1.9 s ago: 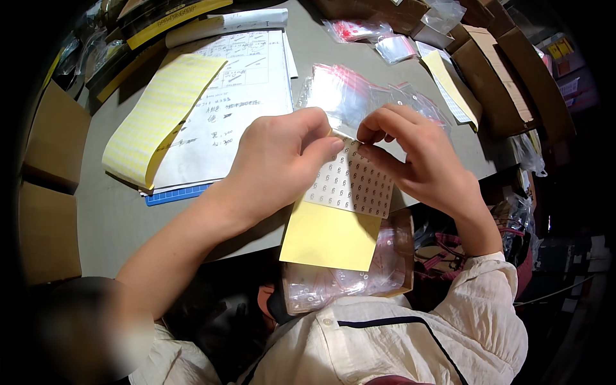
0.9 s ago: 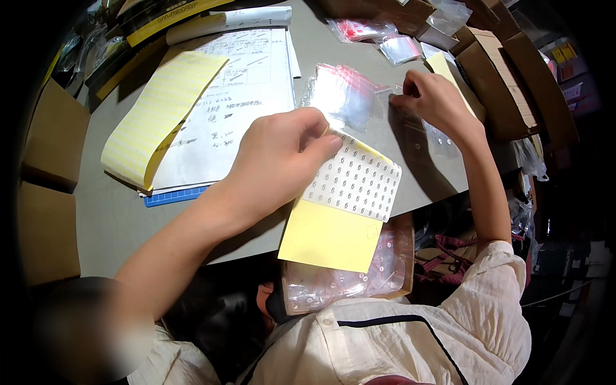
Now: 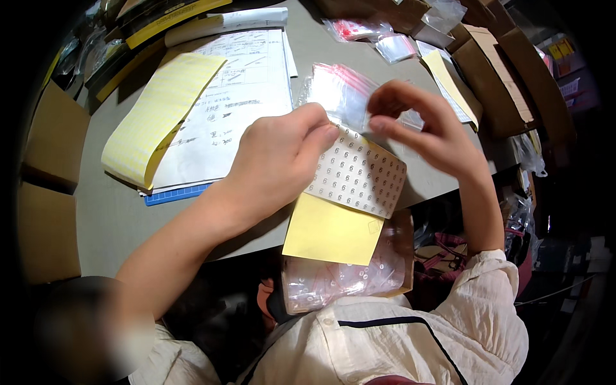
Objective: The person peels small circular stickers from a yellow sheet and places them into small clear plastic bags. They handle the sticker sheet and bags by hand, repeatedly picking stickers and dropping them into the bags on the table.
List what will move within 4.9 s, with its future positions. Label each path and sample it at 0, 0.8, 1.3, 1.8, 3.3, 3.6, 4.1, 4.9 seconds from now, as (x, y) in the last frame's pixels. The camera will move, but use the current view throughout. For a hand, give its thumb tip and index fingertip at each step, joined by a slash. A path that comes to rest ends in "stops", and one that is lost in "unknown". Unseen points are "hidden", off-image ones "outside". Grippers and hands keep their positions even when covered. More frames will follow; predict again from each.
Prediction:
yellow sheet of round number stickers: (346, 196) (347, 196) (348, 198) (349, 199) (360, 196) (346, 193) (325, 207) (322, 204)
small clear zip bag: hidden (381, 104) (391, 105) (406, 106) hidden hidden hidden hidden
left hand: (333, 132)/(319, 138) (325, 136)/(313, 142) (328, 137)/(317, 141) (324, 135)/(318, 133) (326, 133)/(321, 140) (341, 139)/(336, 134) (327, 149)/(329, 139) (323, 143)/(318, 136)
right hand: (372, 130)/(372, 112) (388, 91)/(390, 91) (386, 93)/(395, 88) (398, 94)/(411, 81) (405, 106)/(409, 97) (396, 156)/(393, 148) (378, 164)/(378, 151) (366, 105)/(368, 101)

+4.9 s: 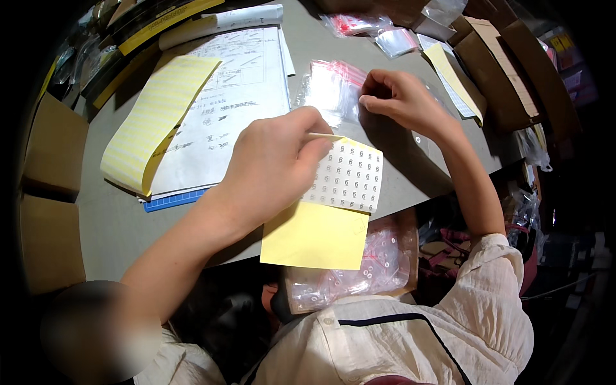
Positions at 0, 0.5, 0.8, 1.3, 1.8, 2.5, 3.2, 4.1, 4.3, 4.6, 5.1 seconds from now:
yellow sheet of round number stickers: (322, 204) (322, 203) (323, 204) (323, 204) (323, 206) (325, 208) (334, 207) (359, 204) (350, 197) (353, 195) (339, 202)
small clear zip bag: (354, 102) (400, 115) (407, 119) (407, 116) (406, 114) (421, 113) stops
left hand: (321, 141)/(317, 135) (319, 144)/(315, 137) (321, 145)/(319, 137) (321, 148)/(319, 139) (321, 149)/(319, 140) (321, 151)/(320, 143) (333, 158)/(331, 144) (344, 148)/(335, 167) (345, 144)/(332, 154) (333, 150)/(327, 149) (341, 149)/(338, 149)
right hand: (366, 100)/(368, 96) (407, 116)/(426, 104) (417, 109)/(431, 109) (409, 117)/(405, 107) (406, 112)/(411, 92) (427, 151)/(420, 129) (378, 169)/(374, 151) (397, 168)/(388, 155) (395, 161)/(383, 155) (397, 167)/(395, 138) (383, 179)/(373, 175)

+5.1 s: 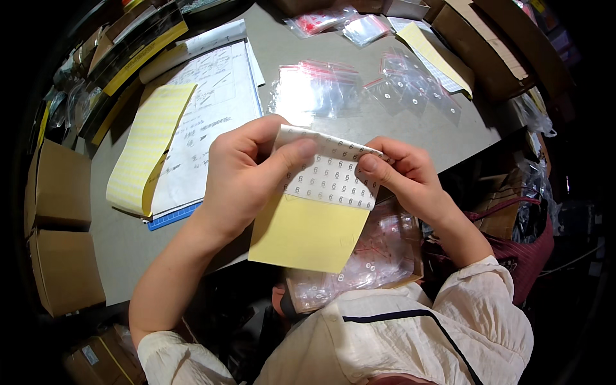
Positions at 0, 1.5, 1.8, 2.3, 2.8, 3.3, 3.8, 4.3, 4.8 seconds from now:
yellow sheet of round number stickers: (319, 199) (309, 188) (315, 192) (317, 196) (321, 193) (324, 194) (329, 198) (327, 206) (335, 195)
small clear zip bag: hidden hidden hidden hidden (339, 95) (356, 88) (359, 84) (356, 80) hidden
left hand: (309, 148)/(310, 149) (295, 134)/(293, 130) (294, 132)/(295, 130) (298, 138)/(285, 146) (295, 130)/(293, 141) (294, 133)/(295, 133) (296, 135)/(289, 142) (299, 141)/(289, 150) (299, 138)/(295, 144)
right hand: (362, 170)/(353, 168) (368, 75)/(371, 70) (367, 69)/(370, 59) (340, 143)/(341, 127) (359, 94)/(359, 89) (357, 82)/(361, 74) (350, 79)/(369, 68) (342, 160)/(326, 152) (360, 86)/(373, 81)

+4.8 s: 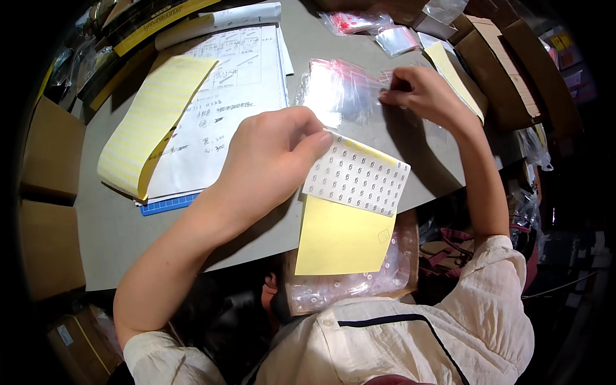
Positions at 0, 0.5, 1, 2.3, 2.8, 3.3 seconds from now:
yellow sheet of round number stickers: (351, 202) (351, 202) (350, 203) (348, 212) (348, 207) (344, 189)
small clear zip bag: hidden hidden hidden (375, 85) (400, 91) (406, 89)
left hand: (324, 139)/(317, 144) (320, 134)/(316, 136) (326, 136)/(318, 144) (326, 137)/(319, 152) (325, 132)/(318, 145) (327, 113)/(326, 123)
right hand: (384, 96)/(397, 93) (382, 100)/(384, 89) (346, 148)/(348, 126) (380, 79)/(381, 71) (392, 76)/(408, 69) (399, 160)/(394, 146)

